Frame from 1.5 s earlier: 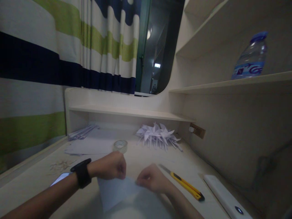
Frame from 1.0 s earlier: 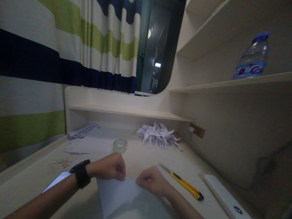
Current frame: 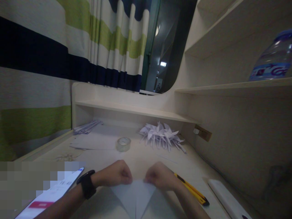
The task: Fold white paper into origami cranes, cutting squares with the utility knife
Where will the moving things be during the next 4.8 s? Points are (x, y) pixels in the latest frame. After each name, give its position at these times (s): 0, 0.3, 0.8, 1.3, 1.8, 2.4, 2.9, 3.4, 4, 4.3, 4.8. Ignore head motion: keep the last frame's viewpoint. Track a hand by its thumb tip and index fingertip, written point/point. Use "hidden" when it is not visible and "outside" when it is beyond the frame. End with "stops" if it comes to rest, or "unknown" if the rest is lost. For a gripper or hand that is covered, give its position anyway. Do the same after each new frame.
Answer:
folded white paper triangle: (135, 196) (140, 199) (145, 199) (142, 201) (138, 198) (140, 197) (152, 196) (142, 169) (135, 165) (134, 162) (130, 158)
left hand: (133, 181)/(130, 186) (134, 184)/(132, 189) (125, 189)/(122, 196) (135, 186)/(130, 189) (136, 179)/(131, 186) (138, 175)/(133, 184) (127, 175)/(123, 184) (139, 162)/(136, 171) (134, 161)/(133, 166) (134, 161)/(132, 166) (130, 156)/(129, 161)
right hand: (147, 180)/(146, 184) (139, 186)/(140, 184) (146, 184)/(145, 186) (144, 185)/(143, 188) (155, 187)/(153, 192) (147, 179)/(147, 183) (152, 181)/(159, 187) (149, 160)/(148, 164) (148, 167)/(148, 167) (146, 170)/(147, 169) (149, 167)/(149, 163)

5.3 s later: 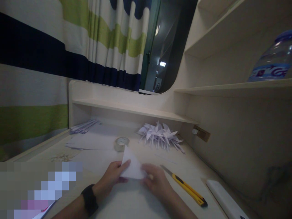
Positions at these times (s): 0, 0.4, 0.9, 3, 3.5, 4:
folded white paper triangle: (132, 167) (132, 165) (133, 167) hidden (140, 178) (150, 186)
yellow utility knife: (188, 188) (188, 188) (188, 188) (173, 179) (166, 182) (163, 188)
left hand: (132, 159)/(134, 167) (124, 152)/(133, 160) (129, 155)/(133, 161) unknown
right hand: (143, 179)/(140, 168) (141, 176)/(139, 173) (143, 170)/(141, 171) (176, 184)/(170, 178) (170, 188)/(164, 183) (165, 192)/(161, 187)

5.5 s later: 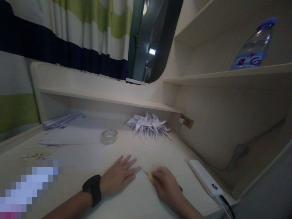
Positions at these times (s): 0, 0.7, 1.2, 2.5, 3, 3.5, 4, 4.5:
folded white paper triangle: (138, 174) (137, 176) (138, 177) (137, 177) (113, 188) (114, 192) (135, 163) (120, 177)
yellow utility knife: (154, 178) (153, 180) (152, 180) (165, 188) (170, 184) (169, 182) (167, 180) (166, 171)
left hand: (135, 176)/(142, 169) (133, 175)/(141, 169) (133, 176)/(141, 169) (133, 176)/(141, 170) (130, 184)/(130, 168) (127, 182)/(124, 168) (131, 157)/(134, 154) (117, 169)/(116, 173)
right hand: (154, 179)/(152, 179) (153, 182)/(150, 181) (152, 181)/(152, 184) (160, 192)/(160, 193) (168, 189)/(166, 189) (166, 186)/(164, 184) (165, 184)/(163, 183) (164, 174)/(162, 174)

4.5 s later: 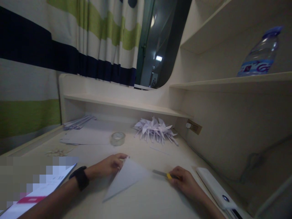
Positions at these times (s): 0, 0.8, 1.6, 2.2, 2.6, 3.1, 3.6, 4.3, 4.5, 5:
folded white paper triangle: (128, 178) (137, 182) (134, 180) (134, 180) (144, 182) stops
yellow utility knife: (172, 176) (167, 177) (161, 180) (162, 184) (161, 184) (160, 185) stops
left hand: (125, 169)/(124, 173) (138, 172)/(140, 157) (135, 169)/(137, 165) (135, 167)/(134, 164) (142, 178)/(148, 168) (143, 185)/(150, 174) unknown
right hand: (170, 179)/(168, 179) (165, 180)/(164, 180) (158, 183)/(158, 182) (160, 189)/(160, 189) (159, 189)/(160, 189) (157, 189)/(158, 189) (156, 189)/(155, 187) (155, 189)/(157, 191) stops

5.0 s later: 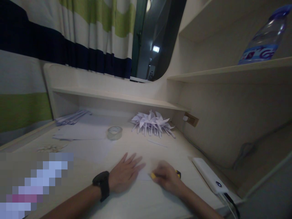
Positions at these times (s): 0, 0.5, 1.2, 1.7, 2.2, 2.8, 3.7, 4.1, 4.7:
folded white paper triangle: (142, 175) (141, 176) (122, 168) (120, 167) (116, 165) (115, 165) (118, 163) stops
yellow utility knife: (156, 176) (159, 180) (178, 171) (182, 183) (169, 153) (176, 165) (179, 175) stops
left hand: (138, 172)/(146, 165) (138, 172)/(146, 165) (143, 189)/(151, 183) (142, 188)/(149, 182) (135, 185)/(144, 175) stops
right hand: (153, 178)/(154, 180) (155, 182)/(157, 184) (174, 172)/(172, 173) (169, 168)/(172, 162) (168, 154)/(164, 144) (164, 162)/(163, 158) (164, 174)/(163, 172) (164, 175)/(163, 172) (163, 176)/(161, 174)

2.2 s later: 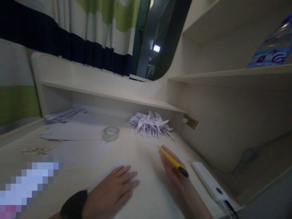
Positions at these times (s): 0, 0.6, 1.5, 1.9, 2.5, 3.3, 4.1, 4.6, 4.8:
yellow utility knife: (171, 159) (178, 172) (180, 183) (179, 182) (180, 184) hidden hidden (181, 186) (181, 186)
right hand: (170, 160)/(165, 149) (165, 169)/(163, 163) (164, 181)/(163, 179) (164, 182)/(163, 179) (163, 183)/(161, 182) unknown

